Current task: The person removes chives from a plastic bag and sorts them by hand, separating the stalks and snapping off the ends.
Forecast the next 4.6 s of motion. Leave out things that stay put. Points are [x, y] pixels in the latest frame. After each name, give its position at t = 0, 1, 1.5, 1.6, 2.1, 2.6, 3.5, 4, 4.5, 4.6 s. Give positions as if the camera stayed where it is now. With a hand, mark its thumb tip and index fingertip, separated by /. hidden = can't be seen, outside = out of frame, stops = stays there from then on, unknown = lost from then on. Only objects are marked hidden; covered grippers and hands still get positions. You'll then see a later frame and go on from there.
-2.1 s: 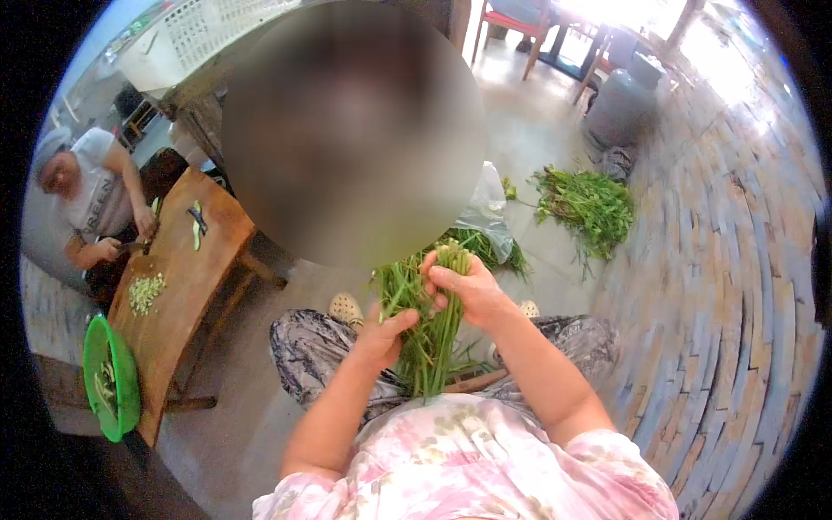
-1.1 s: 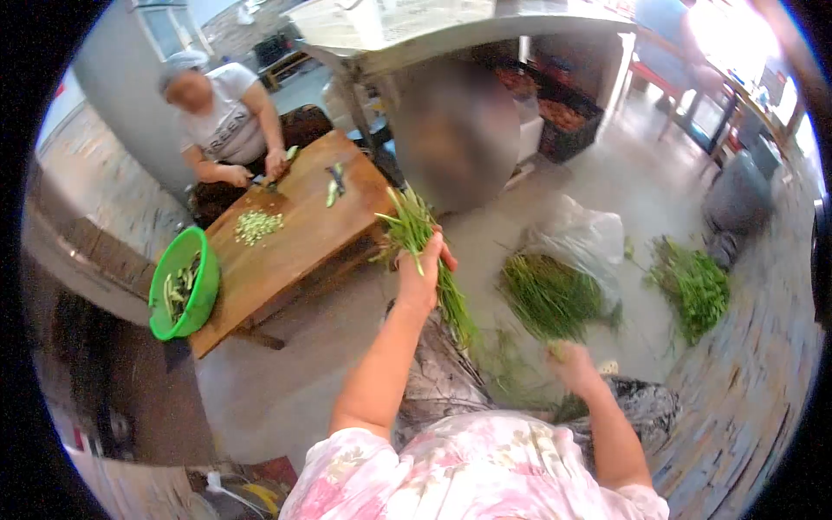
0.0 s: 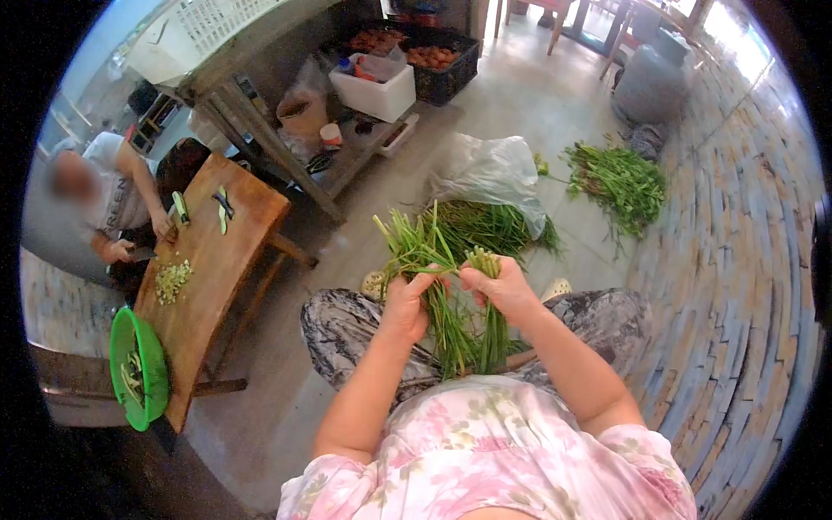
bunch of chives with ragged ends: [432, 283] [339, 297] [415, 268] [411, 268] [405, 274] [433, 255] [396, 262] [347, 280] [426, 249] [416, 262]
bunch of chives with aligned ends: [494, 316] [556, 305] [507, 295] [511, 297] [520, 306] [486, 287] [452, 259] [529, 232] [495, 249] [491, 265]
left hand: [434, 270]/[435, 264] [323, 262]/[323, 261] [442, 268]/[433, 263] [437, 268]/[429, 263] [421, 256]/[419, 256] [453, 255]/[451, 252] [419, 250]/[415, 248] [334, 233]/[334, 233] [450, 242]/[440, 235] [439, 245]/[429, 239]
right hand: [464, 274]/[464, 273] [558, 231]/[561, 230] [466, 262]/[474, 261] [470, 268]/[475, 265] [480, 272]/[483, 271] [469, 240]/[467, 236] [421, 213]/[423, 213] [548, 168]/[541, 171] [472, 203]/[469, 208] [471, 217]/[466, 219]

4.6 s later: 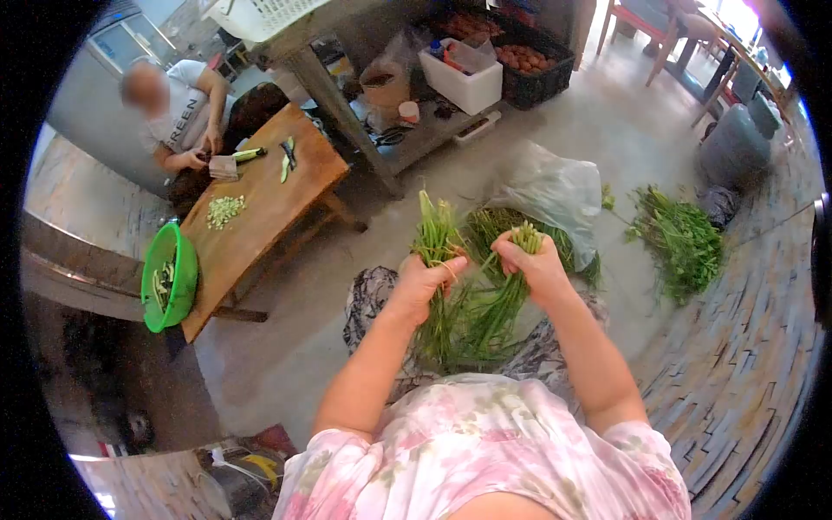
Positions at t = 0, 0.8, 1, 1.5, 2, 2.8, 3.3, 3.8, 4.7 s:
bunch of chives with ragged ends: [437, 270] [398, 286] [359, 284] [346, 285] [410, 283] [394, 290] [393, 290] [383, 288] [387, 293]
bunch of chives with aligned ends: [504, 296] [457, 293] [466, 285] [460, 294] [460, 300] [481, 293] [467, 302] [470, 286] [456, 305]
left hand: [462, 262]/[457, 252] [395, 258]/[403, 258] [343, 249]/[350, 249] [333, 254]/[348, 250] [412, 270]/[427, 265] [408, 272]/[408, 263] [407, 281]/[411, 267] [387, 269]/[390, 261] [392, 272]/[401, 262]
right hand: [500, 245]/[497, 244] [468, 229]/[466, 231] [490, 219]/[485, 219] [477, 237]/[473, 234] [422, 259]/[424, 255] [454, 247]/[453, 242] [429, 266]/[433, 262] [486, 218]/[492, 216] [456, 248]/[460, 245]

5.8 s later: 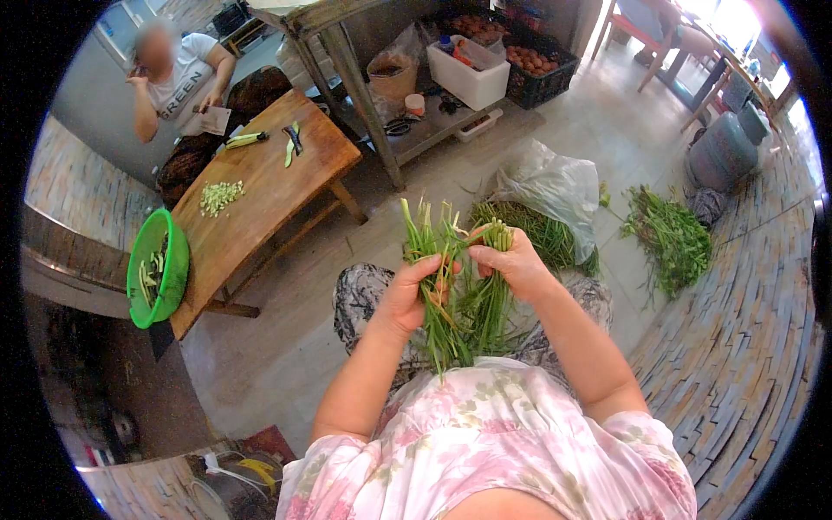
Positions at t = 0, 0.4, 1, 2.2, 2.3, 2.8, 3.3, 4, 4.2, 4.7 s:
bunch of chives with ragged ends: [434, 279] [416, 276] [416, 280] [413, 281] [404, 281] [364, 273] [411, 274] [360, 293] [358, 290] [412, 279]
bunch of chives with aligned ends: [493, 292] [509, 296] [505, 272] [503, 293] [507, 290] [498, 323] [488, 295] [522, 265] [524, 272] [540, 281]
left hand: [434, 256]/[448, 257] [421, 251]/[425, 246] [431, 259]/[429, 257] [423, 262]/[422, 254] [410, 260]/[409, 252] [356, 243]/[358, 233] [425, 257]/[424, 251] [339, 254]/[342, 250] [346, 249]/[347, 243] [432, 254]/[432, 252]
right hand: [474, 251]/[472, 243] [496, 252]/[491, 248] [509, 218]/[509, 221] [484, 241]/[489, 243] [501, 238]/[505, 242] [491, 300]/[496, 296] [468, 248]/[464, 241] [554, 210]/[547, 212] [563, 211]/[556, 217] [618, 211]/[606, 226]

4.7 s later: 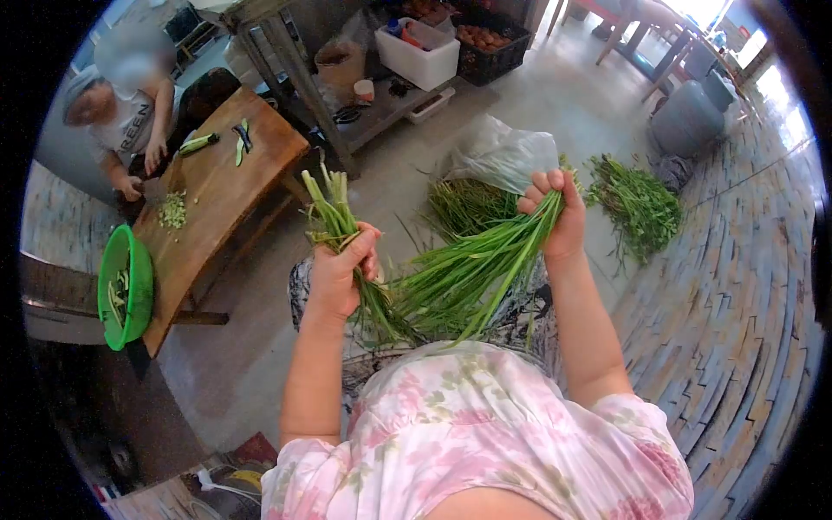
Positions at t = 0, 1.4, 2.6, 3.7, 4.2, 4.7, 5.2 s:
bunch of chives with ragged ends: [354, 263] [443, 247] [415, 264] [399, 249] [348, 268] [415, 255] [356, 258]
bunch of chives with aligned ends: [494, 252] [478, 258] [495, 270] [476, 282] [489, 267] [470, 268] [468, 265]
left hand: [371, 234]/[373, 232] [468, 264]/[462, 249] [446, 257]/[443, 261] [412, 213]/[418, 223] [360, 237]/[364, 238] [438, 265]/[439, 256] [381, 234]/[380, 234]
right hand: [572, 172]/[560, 189] [519, 175]/[510, 195] [584, 208]/[561, 233] [522, 274]/[514, 281] [584, 208]/[563, 230] [563, 183]/[548, 207] [571, 177]/[556, 196]

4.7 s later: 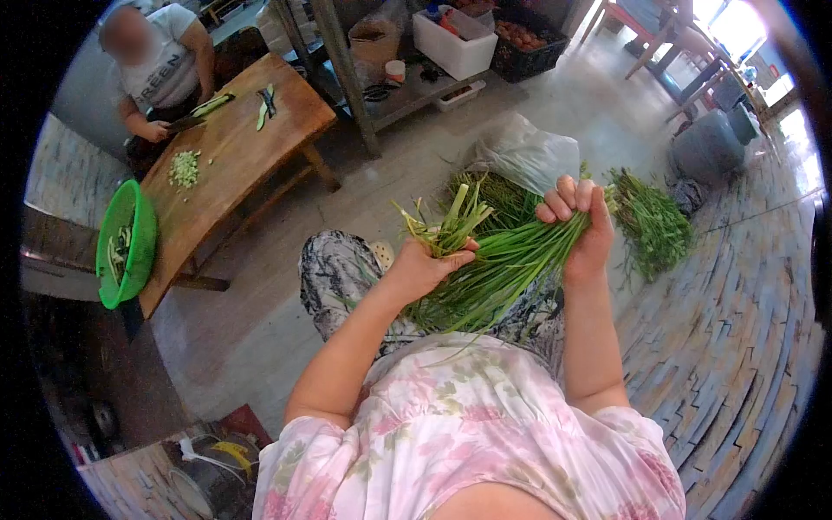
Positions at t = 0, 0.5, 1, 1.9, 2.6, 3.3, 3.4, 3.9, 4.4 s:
bunch of chives with ragged ends: [446, 240] [385, 236] [444, 239] [398, 236] [451, 228] [416, 256] [416, 258] [459, 249] [491, 247]
bunch of chives with aligned ends: [514, 260] [506, 257] [510, 251] [506, 254] [516, 270] [666, 309] [631, 332] [564, 369] [631, 334]
left hand: [469, 254]/[470, 244] [415, 215]/[413, 214] [474, 252]/[472, 237] [425, 225]/[424, 198] [467, 245]/[450, 230] [430, 201]/[423, 198] [431, 203]/[424, 202] [466, 207]/[471, 215] [503, 238]/[508, 241]
right hand: [606, 190]/[588, 210] [610, 185]/[594, 201] [603, 181]/[588, 197] [616, 177]/[603, 194] [606, 197]/[597, 213] [689, 296]/[685, 297] [658, 311]/[657, 314] [602, 337]/[611, 341] [538, 223]/[531, 219]

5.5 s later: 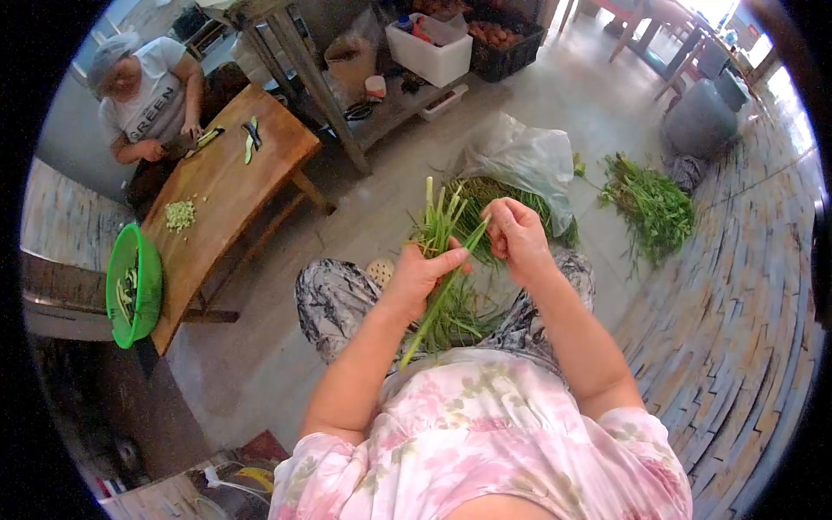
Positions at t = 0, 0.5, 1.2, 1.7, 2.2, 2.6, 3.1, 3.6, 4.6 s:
bunch of chives with ragged ends: [435, 247] [388, 249] [399, 277] [395, 256] [415, 239] [409, 251] [423, 264] [415, 273] [393, 256]
left hand: [464, 252]/[457, 246] [414, 241]/[408, 242] [414, 239]/[410, 238] [418, 222]/[411, 226] [443, 251]/[434, 237] [444, 268]/[421, 224] [437, 255]/[443, 256] [427, 255]/[432, 255] [416, 255]/[412, 258]
right hand: [491, 205]/[494, 224] [515, 212]/[515, 220] [450, 258]/[448, 255] [447, 263]/[447, 262] [455, 252]/[448, 245] [436, 251]/[430, 256] [440, 235]/[438, 236] [437, 252]/[443, 254] [485, 243]/[483, 225]

